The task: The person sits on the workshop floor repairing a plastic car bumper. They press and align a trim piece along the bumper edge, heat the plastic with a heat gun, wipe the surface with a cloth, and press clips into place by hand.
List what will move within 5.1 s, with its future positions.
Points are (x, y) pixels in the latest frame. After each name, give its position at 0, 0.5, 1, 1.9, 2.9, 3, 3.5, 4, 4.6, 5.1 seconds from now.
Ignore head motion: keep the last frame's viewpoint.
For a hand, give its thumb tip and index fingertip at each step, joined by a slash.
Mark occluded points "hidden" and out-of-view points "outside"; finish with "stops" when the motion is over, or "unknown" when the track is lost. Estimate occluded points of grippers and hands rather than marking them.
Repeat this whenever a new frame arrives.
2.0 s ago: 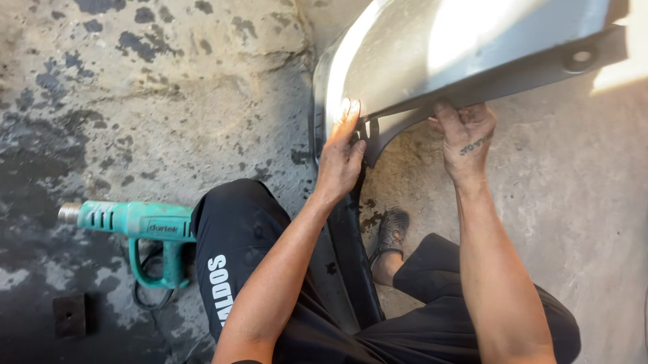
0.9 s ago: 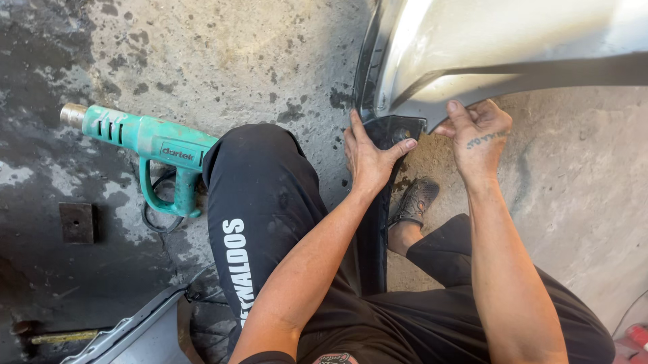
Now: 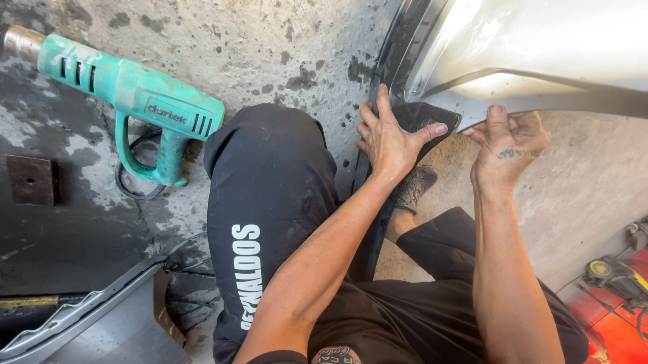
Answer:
silver car bumper with black trim: (501, 61) (509, 56) (508, 68) (514, 64) (513, 54) (520, 54) (523, 51) (511, 63) (518, 56) (508, 54)
left hand: (447, 130)/(379, 84) (454, 129)/(383, 74) (454, 129)/(384, 80) (455, 133)/(445, 140) (451, 122)/(449, 130) (451, 124)/(448, 134) (454, 124)/(445, 138) (458, 123)/(449, 137) (447, 127)/(447, 135) (386, 140)/(398, 102)
right hand: (496, 104)/(495, 101) (501, 97)/(500, 97) (501, 105)/(500, 104) (493, 109)/(491, 111) (467, 121)/(492, 105) (466, 123)/(487, 111) (489, 114)/(499, 106) (483, 115)/(488, 112) (463, 121)/(485, 110) (456, 119)/(472, 122)

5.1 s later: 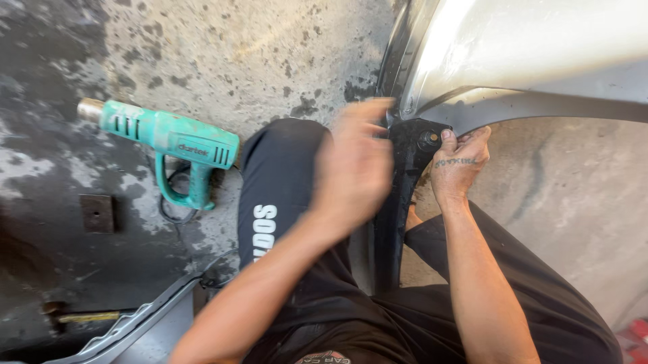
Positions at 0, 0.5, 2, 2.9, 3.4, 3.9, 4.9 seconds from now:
teal heat gun: (172, 136) (175, 135) (385, 191) (384, 188) (386, 188) (394, 184) (380, 172)
silver car bumper with black trim: (486, 66) (462, 69) (488, 81) (487, 81) stops
left hand: (369, 158)/(373, 124) (218, 179)/(184, 160) (330, 221)/(355, 186) (327, 218)/(357, 184) (327, 217)/(357, 185) (331, 217)/(366, 183) (328, 207)/(354, 170)
right hand: (449, 131)/(464, 131) (444, 134)/(456, 129) (430, 133)/(445, 130) stops

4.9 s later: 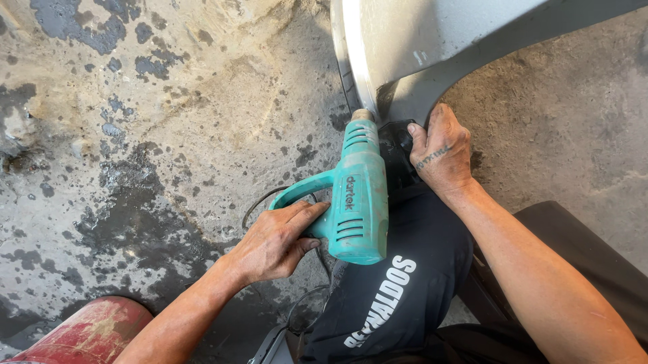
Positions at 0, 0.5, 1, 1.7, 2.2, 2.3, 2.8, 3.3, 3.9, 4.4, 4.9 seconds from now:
teal heat gun: (357, 192) (369, 202) (372, 198) (375, 196) (387, 212) (387, 212) (375, 203) (380, 210) (382, 207) (388, 207) (389, 214)
silver car bumper with black trim: (437, 45) (437, 46) (438, 42) (432, 37) (428, 36) (428, 33) (432, 28) (428, 21) (431, 20) (432, 20) (434, 14)
left hand: (315, 246)/(325, 204) (323, 255)/(336, 213) (327, 255)/(339, 210) (329, 261)/(340, 210) (341, 282)/(351, 230) (340, 282)/(350, 230) (329, 276)/(340, 224) (339, 278)/(345, 229) (347, 279)/(350, 231) (350, 284)/(352, 234) (352, 291)/(355, 242)
right hand: (412, 127)/(428, 119) (412, 127)/(429, 118) (413, 127)/(429, 117) (413, 128)/(427, 119) (411, 125)/(425, 122) (411, 127)/(425, 122) (408, 130)/(423, 122) (403, 134)/(418, 122) (405, 133)/(420, 127) (404, 134)/(418, 125) (401, 133)/(419, 132)

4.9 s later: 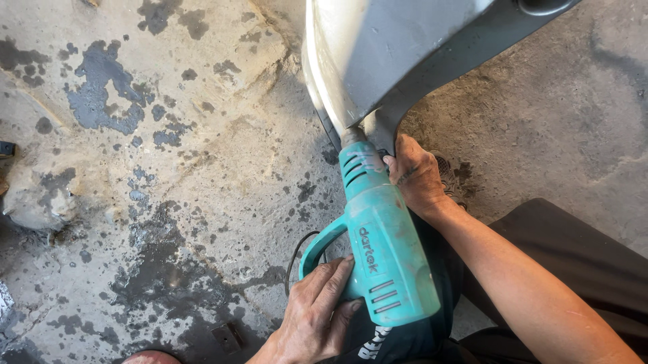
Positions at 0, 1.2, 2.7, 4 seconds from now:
teal heat gun: (378, 231) (417, 208) (406, 205) (409, 225)
left hand: (358, 305)/(351, 259) (408, 298)/(393, 243) (402, 294)/(385, 241) (393, 310)/(378, 259)
right hand: (385, 160)/(399, 156) (389, 178)/(396, 168) (386, 161)/(392, 155) (386, 158)/(394, 156)

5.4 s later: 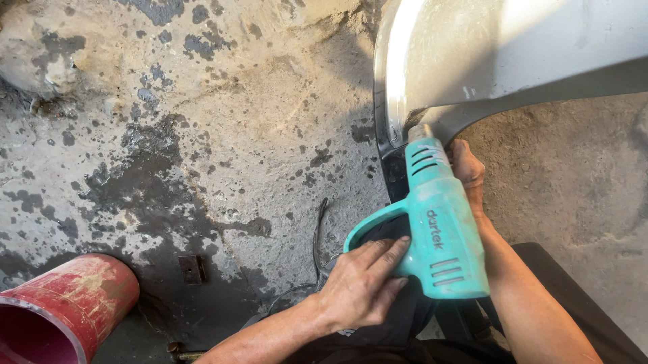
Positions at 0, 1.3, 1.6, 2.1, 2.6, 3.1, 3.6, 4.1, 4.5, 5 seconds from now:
teal heat gun: (437, 214) (440, 231) (441, 231) (459, 247) (439, 228) (441, 228) (415, 227) (402, 224) (399, 214) (401, 216)
silver car bumper with black trim: (474, 59) (478, 66) (480, 63) (483, 59) (479, 61) (477, 59) (479, 67) (474, 72) (472, 74) (469, 75)
left hand: (399, 286)/(405, 237) (385, 296)/(393, 249) (386, 298)/(395, 251) (396, 314)/(408, 266) (381, 293)/(394, 247) (388, 293)/(398, 246) (366, 289)/(372, 246) (360, 286)/(363, 243) (359, 269)/(361, 231) (358, 270)/(361, 231)

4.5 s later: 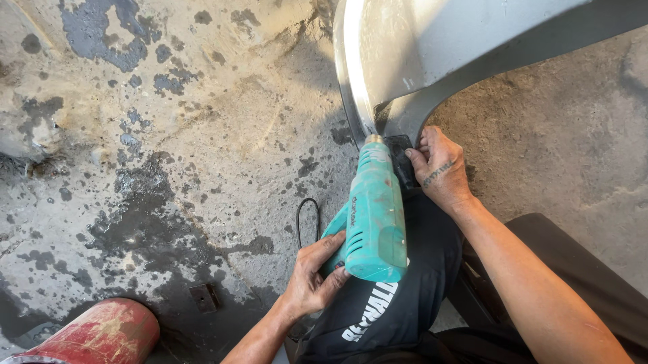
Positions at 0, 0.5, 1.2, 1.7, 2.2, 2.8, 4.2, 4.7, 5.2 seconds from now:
teal heat gun: (373, 210) (373, 212) (272, 167) (262, 161) stops
left hand: (353, 271)/(350, 232) (350, 272)/(349, 232) (280, 207)/(266, 184) (283, 197)/(266, 178) (277, 202)/(261, 179) (417, 156)/(406, 156) (420, 149)/(402, 160) stops
right hand: (409, 152)/(414, 138) (408, 152)/(415, 140) (410, 151)/(417, 139) (410, 150)/(421, 139) (410, 150)/(422, 140) (429, 152)/(420, 138) (450, 85)/(416, 61) (396, 101)/(408, 101) (406, 100)/(407, 105)

